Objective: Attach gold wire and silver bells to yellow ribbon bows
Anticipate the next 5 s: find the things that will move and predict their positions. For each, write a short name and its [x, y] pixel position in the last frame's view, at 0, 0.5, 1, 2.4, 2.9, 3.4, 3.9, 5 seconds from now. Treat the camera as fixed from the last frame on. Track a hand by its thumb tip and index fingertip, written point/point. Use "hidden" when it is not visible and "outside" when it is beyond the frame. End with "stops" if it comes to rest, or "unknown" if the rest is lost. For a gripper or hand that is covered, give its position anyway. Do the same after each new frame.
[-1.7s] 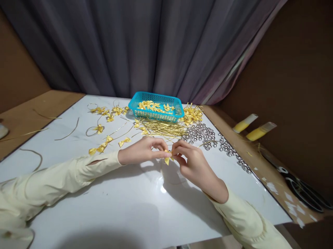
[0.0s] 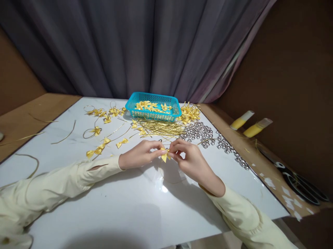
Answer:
yellow ribbon bow with silver bell: [165, 154] [165, 153] [164, 140] [156, 127] [158, 140] [156, 169] [151, 172] [150, 157]
needle with yellow thread: hidden hidden hidden [188, 137] [225, 122] [261, 107] hidden hidden
left hand: [167, 151]/[165, 156] [169, 150]/[165, 156] [165, 137]/[162, 144] [158, 127]/[154, 132] [159, 140]/[156, 145] [158, 167]/[155, 174] [151, 171]/[149, 179] [146, 157]/[146, 160]
right hand: [172, 154]/[170, 159] [173, 151]/[170, 155] [156, 158]/[168, 146] [190, 141]/[190, 132] unknown

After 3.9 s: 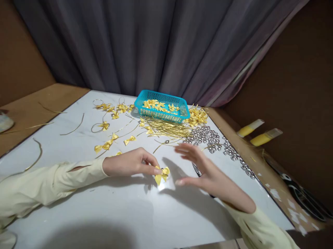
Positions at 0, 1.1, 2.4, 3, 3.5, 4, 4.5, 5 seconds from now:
yellow ribbon bow with silver bell: [162, 174] [160, 158] [165, 187] [166, 169] [161, 178] [160, 180] [159, 178] [155, 158]
gold wire piece: hidden [153, 179] [118, 198] stops
needle with yellow thread: hidden hidden [169, 172] [173, 165] [173, 176] [172, 188] [172, 201] [177, 188]
left hand: [163, 172]/[159, 181] [156, 158]/[156, 161] [167, 179]/[161, 181] [165, 170]/[163, 180] [161, 175]/[150, 183] [160, 174]/[149, 180] [159, 172]/[149, 179] [157, 155]/[148, 162]
right hand: [177, 181]/[178, 148] [169, 170]/[173, 176] [172, 165]/[172, 177] [176, 161]/[175, 175] [178, 180]/[180, 192] [177, 192]/[182, 203] [183, 209]/[180, 226] [188, 199]/[177, 186]

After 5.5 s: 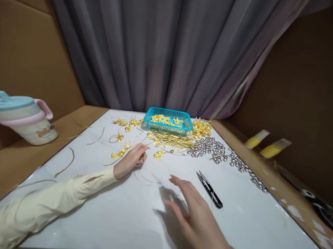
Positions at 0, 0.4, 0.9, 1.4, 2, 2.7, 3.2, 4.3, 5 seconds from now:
gold wire piece: [140, 178] [128, 218] [147, 195] [162, 179] [162, 183] [150, 201] [143, 216] [150, 209] [149, 201]
left hand: [150, 146]/[150, 152] [144, 166]/[149, 174] [143, 175]/[149, 171] [151, 188]/[151, 187] [147, 180]/[149, 170] [145, 177]/[144, 186] [147, 203]/[140, 205] [151, 217]/[145, 216] [152, 207]/[147, 208]
right hand: [172, 199]/[169, 179] [147, 216]/[138, 209] [142, 216]/[132, 211] [167, 181]/[164, 203] [172, 180]/[165, 177] [156, 193]/[152, 193] [154, 208]/[148, 215] [154, 218]/[151, 220] [150, 206]/[150, 214]

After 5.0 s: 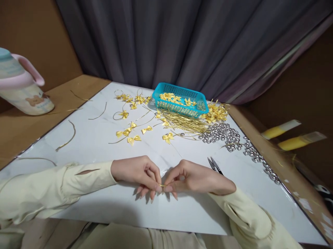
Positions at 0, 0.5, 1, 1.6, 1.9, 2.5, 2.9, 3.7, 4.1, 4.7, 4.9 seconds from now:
yellow ribbon bow with silver bell: [168, 137] [168, 137] [168, 137] [168, 137] [168, 137] [168, 137] [177, 138] [186, 145] stops
gold wire piece: [162, 187] [163, 189] [164, 189] [159, 172] [160, 169] [185, 150] [189, 146] [186, 163] [186, 155] stops
needle with yellow thread: [177, 151] [177, 151] [177, 151] [177, 151] [177, 151] [177, 151] [177, 151] [204, 192] hidden hidden hidden
left hand: [165, 193]/[158, 191] [161, 195]/[161, 196] [163, 193]/[160, 198] [162, 166]/[162, 173] [162, 164]/[162, 172] [170, 138]/[167, 134] [176, 139]/[174, 140] [185, 143]/[183, 145] [185, 145]/[185, 147] [182, 144]/[184, 146] [181, 143]/[184, 147]
right hand: [162, 191]/[161, 197] [166, 195]/[164, 200] [165, 195]/[163, 197] [169, 166]/[159, 171] [169, 163]/[160, 166] [195, 147]/[189, 154] [196, 142]/[191, 148] [191, 153]/[187, 162] [193, 148]/[186, 155] [194, 147]/[186, 147] [194, 146]/[184, 146]

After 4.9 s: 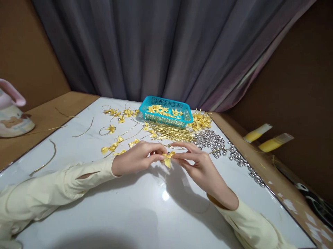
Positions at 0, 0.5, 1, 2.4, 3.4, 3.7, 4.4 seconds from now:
left hand: [164, 156]/[167, 159] [165, 156]/[167, 160] [166, 158]/[167, 159] [168, 161]/[165, 166] [169, 161]/[162, 167] stops
right hand: [176, 157]/[167, 159] [176, 158]/[167, 162] [174, 158]/[169, 164] [179, 160]/[174, 166] [176, 161]/[175, 168] stops

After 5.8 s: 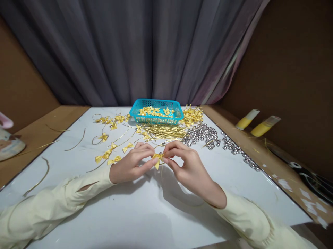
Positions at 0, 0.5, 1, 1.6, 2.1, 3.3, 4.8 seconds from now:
yellow ribbon bow with silver bell: [158, 160] [158, 157] [155, 146] [158, 160] [159, 163] [160, 165] [160, 166]
gold wire piece: [162, 163] [161, 161] [160, 150] [164, 164] [165, 167] stops
needle with yellow thread: [191, 205] [191, 204] [194, 200] [198, 194] hidden hidden hidden
left hand: [157, 159]/[154, 166] [156, 156]/[155, 161] [151, 147]/[150, 153] [155, 159]/[154, 167] [157, 163]/[157, 169] [159, 165]/[157, 173] [159, 163]/[154, 172]
right hand: [167, 158]/[165, 164] [165, 156]/[164, 155] [161, 161]/[167, 179] [197, 162]/[193, 166] [170, 160]/[166, 164] [176, 163]/[169, 171] [178, 170]/[170, 174]

